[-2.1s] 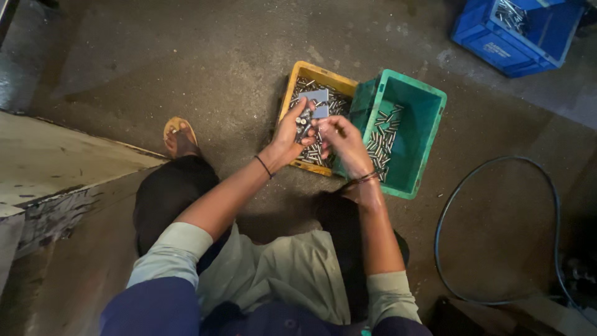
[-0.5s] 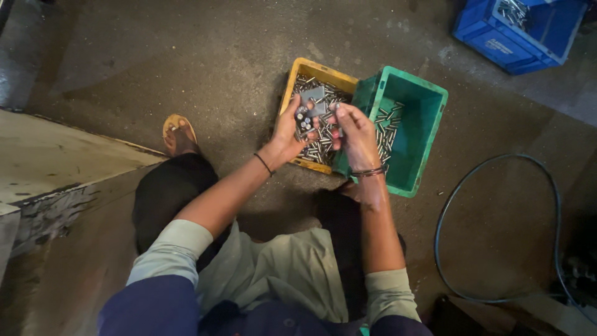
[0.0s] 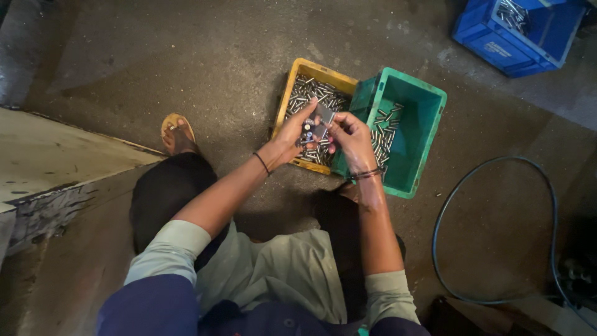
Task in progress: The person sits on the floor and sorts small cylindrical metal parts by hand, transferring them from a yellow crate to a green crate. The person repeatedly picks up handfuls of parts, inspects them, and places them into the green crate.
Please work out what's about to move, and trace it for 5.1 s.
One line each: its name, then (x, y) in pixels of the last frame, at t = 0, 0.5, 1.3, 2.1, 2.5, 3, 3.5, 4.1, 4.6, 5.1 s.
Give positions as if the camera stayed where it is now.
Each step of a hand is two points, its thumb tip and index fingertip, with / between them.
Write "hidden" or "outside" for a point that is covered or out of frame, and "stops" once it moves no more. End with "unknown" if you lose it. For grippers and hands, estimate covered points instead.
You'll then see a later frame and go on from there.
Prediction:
gray slotted metal gauge plate: (322, 119) (325, 117) (309, 103) (314, 108) (311, 109) (313, 110) (314, 112) (317, 115) (318, 117) (314, 110)
left hand: (312, 100)/(319, 119) (310, 99)/(320, 120) (292, 95)/(304, 108) (298, 107)/(310, 112) (297, 105)/(311, 110) (302, 95)/(317, 109) (304, 93)/(317, 110) (305, 94)/(315, 114) (307, 97)/(319, 113) (301, 95)/(317, 107)
right hand: (329, 122)/(327, 120) (338, 113)/(330, 115) (331, 119)/(330, 116) (321, 127)/(328, 113) (319, 131)/(323, 118) (335, 119)/(337, 111) (339, 119)/(341, 112) (328, 124)/(328, 116) (328, 123)/(324, 115) (328, 120)/(331, 110)

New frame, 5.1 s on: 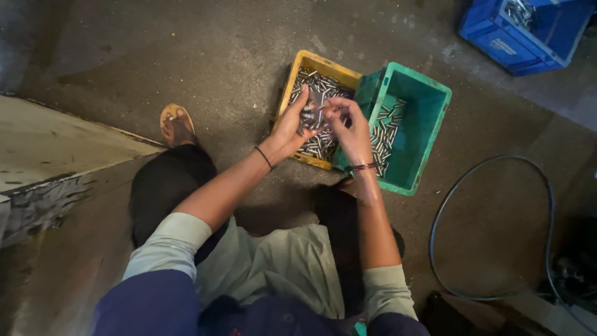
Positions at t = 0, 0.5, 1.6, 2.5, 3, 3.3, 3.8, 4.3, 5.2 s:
small metal pin: hidden hidden hidden (320, 114) (323, 113) (348, 116) (324, 106) (326, 115) hidden
right hand: (330, 114)/(332, 104) (337, 111)/(335, 107) (323, 122)/(327, 107) (325, 118)/(328, 109) (328, 113)/(326, 107) (359, 103)/(343, 110) (330, 113)/(329, 107) (331, 113)/(330, 112) (336, 114)/(330, 112)

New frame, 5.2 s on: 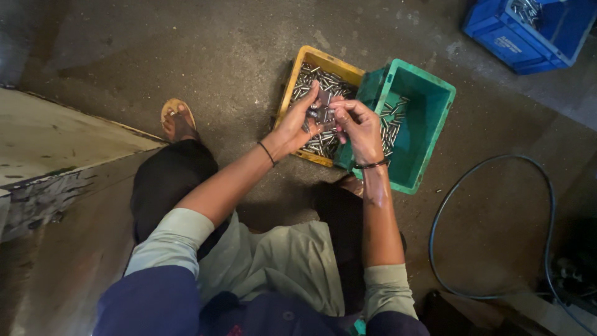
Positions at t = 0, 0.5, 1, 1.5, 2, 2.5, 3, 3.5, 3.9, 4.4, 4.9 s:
gray slotted metal gauge plate: (323, 102) (325, 108) (324, 104) (323, 107) (309, 93) (316, 95) (325, 107) (327, 104) (319, 92) (320, 90) (323, 97)
left hand: (311, 84)/(330, 95) (315, 85)/(337, 104) (311, 83)/(331, 96) (314, 87)/(326, 103) (297, 72)/(318, 83) (304, 77)/(330, 88) (316, 82)/(320, 106) (319, 80)/(330, 105) (300, 79)/(324, 93) (304, 86)/(317, 95) (308, 93)/(319, 103)
right hand: (338, 111)/(333, 109) (346, 103)/(335, 110) (319, 123)/(323, 106) (331, 115)/(331, 108) (332, 116)/(338, 105) (338, 111)/(338, 105) (333, 112)/(330, 107) (341, 115)/(338, 109) (332, 109)/(324, 115) (305, 129)/(310, 106) (305, 134)/(310, 117)

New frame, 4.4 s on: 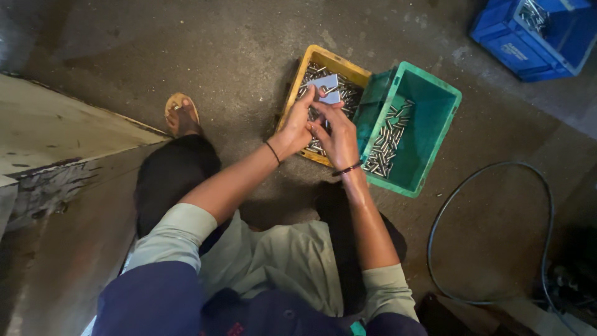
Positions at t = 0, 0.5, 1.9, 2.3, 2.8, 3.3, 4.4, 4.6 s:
gray slotted metal gauge plate: (326, 90) (328, 97) (322, 103) (330, 106) stops
left hand: (309, 85)/(322, 95) (313, 93)/(324, 103) (313, 77)/(320, 100) (319, 86)/(336, 100) (317, 81)/(326, 105) (321, 78)/(338, 102) (319, 76)/(322, 102) (323, 82)/(329, 107)
right hand: (308, 129)/(314, 105) (309, 133)/(314, 116) (350, 104)/(346, 111) (313, 127)/(321, 112) (335, 114)/(334, 105) (344, 110)/(338, 108) (334, 116)/(332, 106) (333, 116)/(334, 109)

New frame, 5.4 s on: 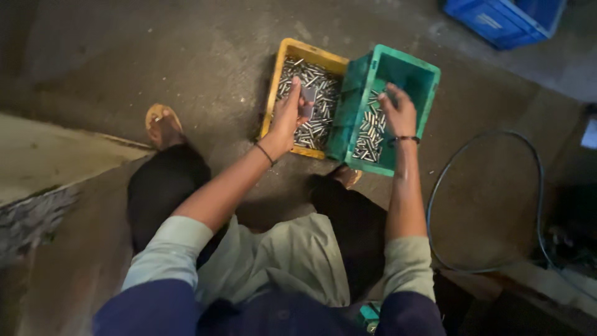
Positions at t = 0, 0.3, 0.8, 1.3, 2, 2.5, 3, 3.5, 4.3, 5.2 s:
gray slotted metal gauge plate: (307, 101) (320, 118) (322, 115) (327, 122) (331, 120) (332, 109) (330, 102) (331, 78) (323, 87) (326, 103)
handful of metal pins: hidden hidden hidden hidden hidden (411, 105) (416, 103) (347, 103) (314, 113) (307, 122)
left hand: (295, 80)/(299, 103) (310, 97)/(312, 118) (311, 94)/(313, 117) (317, 100)/(320, 122) (321, 99)/(324, 120) (320, 87)/(323, 111) (315, 90)/(327, 104) (315, 80)/(329, 80) (307, 86)/(318, 96) (311, 88)/(324, 106)
right hand: (379, 88)/(387, 78) (346, 147)/(367, 130) (347, 121)/(359, 118) (353, 116)/(366, 119) (345, 119)/(355, 118) (414, 85)/(422, 80) (446, 79)/(432, 80) (381, 87)/(361, 91) (375, 82)/(361, 71) (338, 106)/(334, 101)

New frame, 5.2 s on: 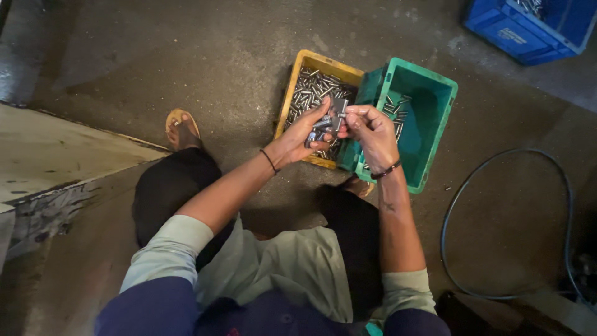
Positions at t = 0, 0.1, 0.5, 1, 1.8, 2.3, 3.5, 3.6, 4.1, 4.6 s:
gray slotted metal gauge plate: (339, 113) (340, 115) (340, 107) (327, 93) (336, 105) (336, 108) (332, 103) (332, 103) (333, 105) (317, 104)
handful of metal pins: (319, 131) (320, 130) (323, 127) (316, 117) (321, 125) (323, 126) (318, 124) (319, 123) (318, 125) (311, 122)
left hand: (325, 98)/(337, 116) (327, 99)/(341, 117) (325, 92)/(340, 110) (310, 86)/(323, 100) (323, 90)/(335, 105) (323, 92)/(337, 107) (320, 88)/(329, 107) (320, 88)/(330, 106) (319, 90)/(330, 105) (306, 84)/(316, 99)
right hand: (351, 117)/(347, 112) (345, 116)/(342, 112) (351, 107)/(345, 105) (332, 114)/(337, 107) (360, 107)/(357, 101) (348, 111)/(348, 104) (356, 104)/(352, 102) (353, 106)/(350, 104) (343, 109)/(341, 108) (339, 117)/(345, 107)

